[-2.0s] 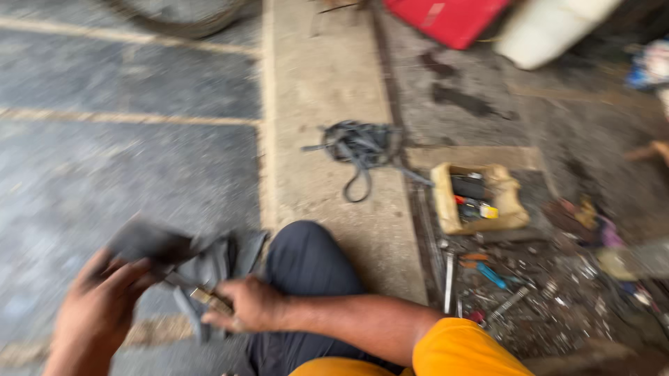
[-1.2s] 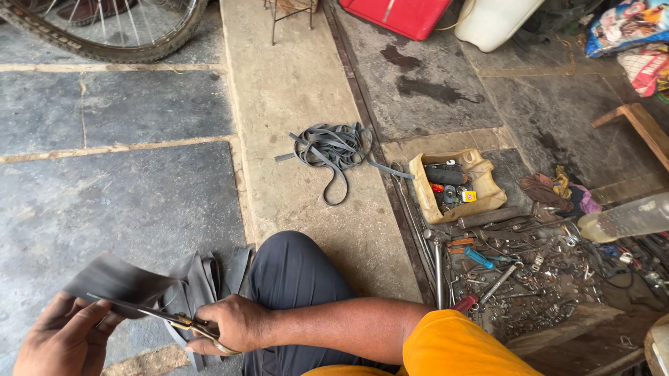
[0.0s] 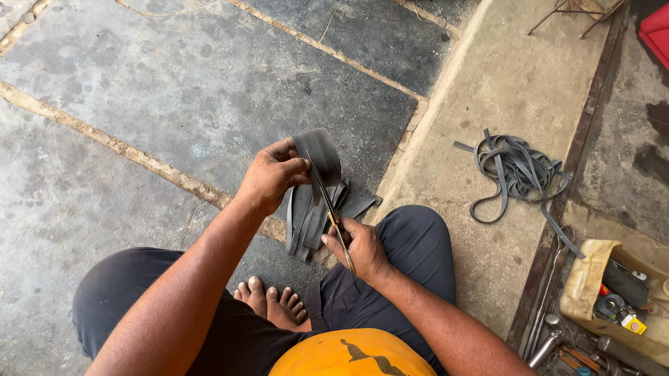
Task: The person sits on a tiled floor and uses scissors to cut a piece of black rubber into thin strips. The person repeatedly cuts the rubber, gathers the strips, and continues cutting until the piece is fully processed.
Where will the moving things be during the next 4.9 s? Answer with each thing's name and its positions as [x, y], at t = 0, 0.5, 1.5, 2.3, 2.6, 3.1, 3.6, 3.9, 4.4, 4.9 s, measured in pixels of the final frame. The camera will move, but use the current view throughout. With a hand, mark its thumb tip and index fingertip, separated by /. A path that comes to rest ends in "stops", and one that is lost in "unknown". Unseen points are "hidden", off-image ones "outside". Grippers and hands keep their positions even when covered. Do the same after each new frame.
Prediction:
left hand: [306, 162]/[311, 146] [315, 171]/[319, 148] [307, 159]/[313, 141] [314, 173]/[321, 149] [305, 164]/[310, 141] [311, 169]/[317, 147] [315, 173]/[320, 156] [306, 161]/[313, 146] stops

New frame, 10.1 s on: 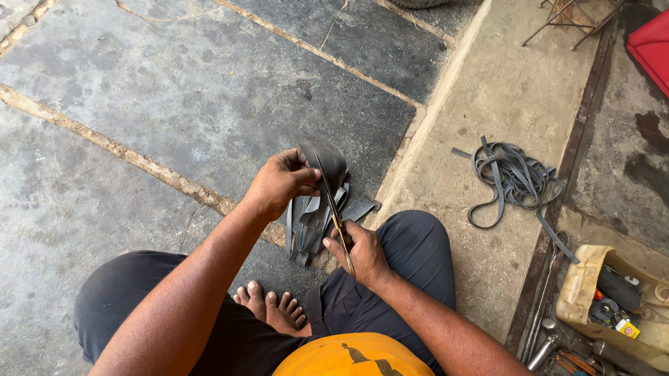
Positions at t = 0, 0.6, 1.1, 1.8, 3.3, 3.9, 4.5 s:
wide black rubber band: [327, 167] [328, 161] [326, 160] [328, 163] [330, 173] [330, 181] [323, 178]

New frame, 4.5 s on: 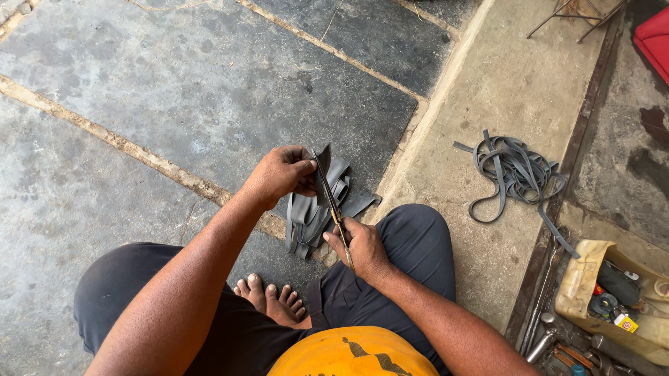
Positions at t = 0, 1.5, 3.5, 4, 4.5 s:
brass-handled scissors: [334, 214] [492, 251] stops
wide black rubber band: [323, 172] [357, 230] stops
thin black rubber strip: hidden [306, 146] hidden [587, 154] [542, 162]
left hand: [313, 162]/[313, 170] [210, 92]/[216, 91] [326, 224]/[316, 210] [308, 325]/[298, 319] [301, 339]/[295, 338]
right hand: [327, 235]/[338, 237] [327, 211]/[330, 207] unknown

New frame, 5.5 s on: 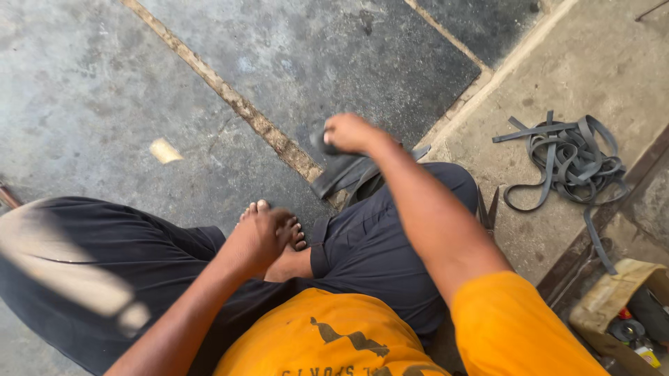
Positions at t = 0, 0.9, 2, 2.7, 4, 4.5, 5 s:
wide black rubber band: [345, 167] [369, 129] [301, 157] [375, 118] [381, 130] [311, 135] [335, 136]
left hand: [295, 229]/[289, 209] [335, 201]/[344, 190] [306, 112]/[306, 110] [353, 180]/[354, 177] [351, 210]/[357, 206] [308, 126]/[317, 87] [334, 144]/[346, 145]
right hand: [331, 140]/[329, 138] [401, 31]/[392, 30] [316, 150]/[311, 142] [384, 95]/[376, 69] [449, 73]/[436, 73] [334, 139]/[325, 128] [344, 121]/[342, 120]

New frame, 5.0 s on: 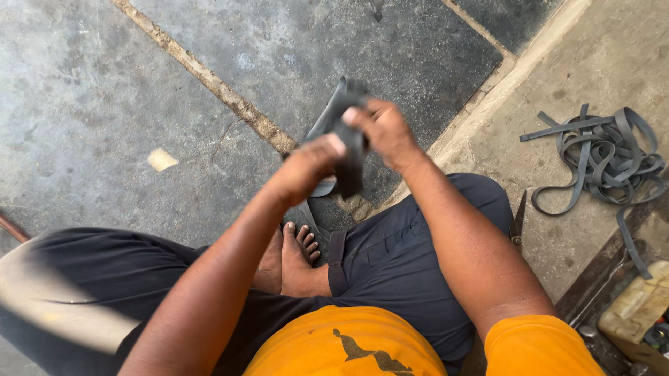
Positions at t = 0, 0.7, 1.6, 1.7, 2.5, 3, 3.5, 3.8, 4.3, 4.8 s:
brass-handled scissors: [518, 225] [518, 225] [518, 225] [518, 225] [501, 252] [531, 219] [346, 205] [337, 172] [344, 157] [339, 158]
wide black rubber band: [345, 141] [335, 143] [338, 137] [334, 136] [328, 56] [319, 82] [314, 78] [339, 85] [341, 88] [339, 92]
left hand: [340, 142]/[351, 141] [311, 120]/[320, 118] [335, 128]/[332, 111] [323, 112]/[317, 96] [309, 28]/[307, 9] [318, 51]/[319, 24] [317, 56]/[318, 31] [336, 81]/[341, 46] [335, 85]/[337, 52] [334, 83]/[339, 67]
right hand: [349, 117]/[346, 115] [338, 128]/[331, 141] [359, 116]/[356, 110] [385, 125]/[387, 116] [499, 268]/[498, 261] [494, 244]/[515, 242] [337, 202]/[345, 183] [327, 185]/[341, 170] [329, 184]/[341, 173] [329, 186]/[340, 178]

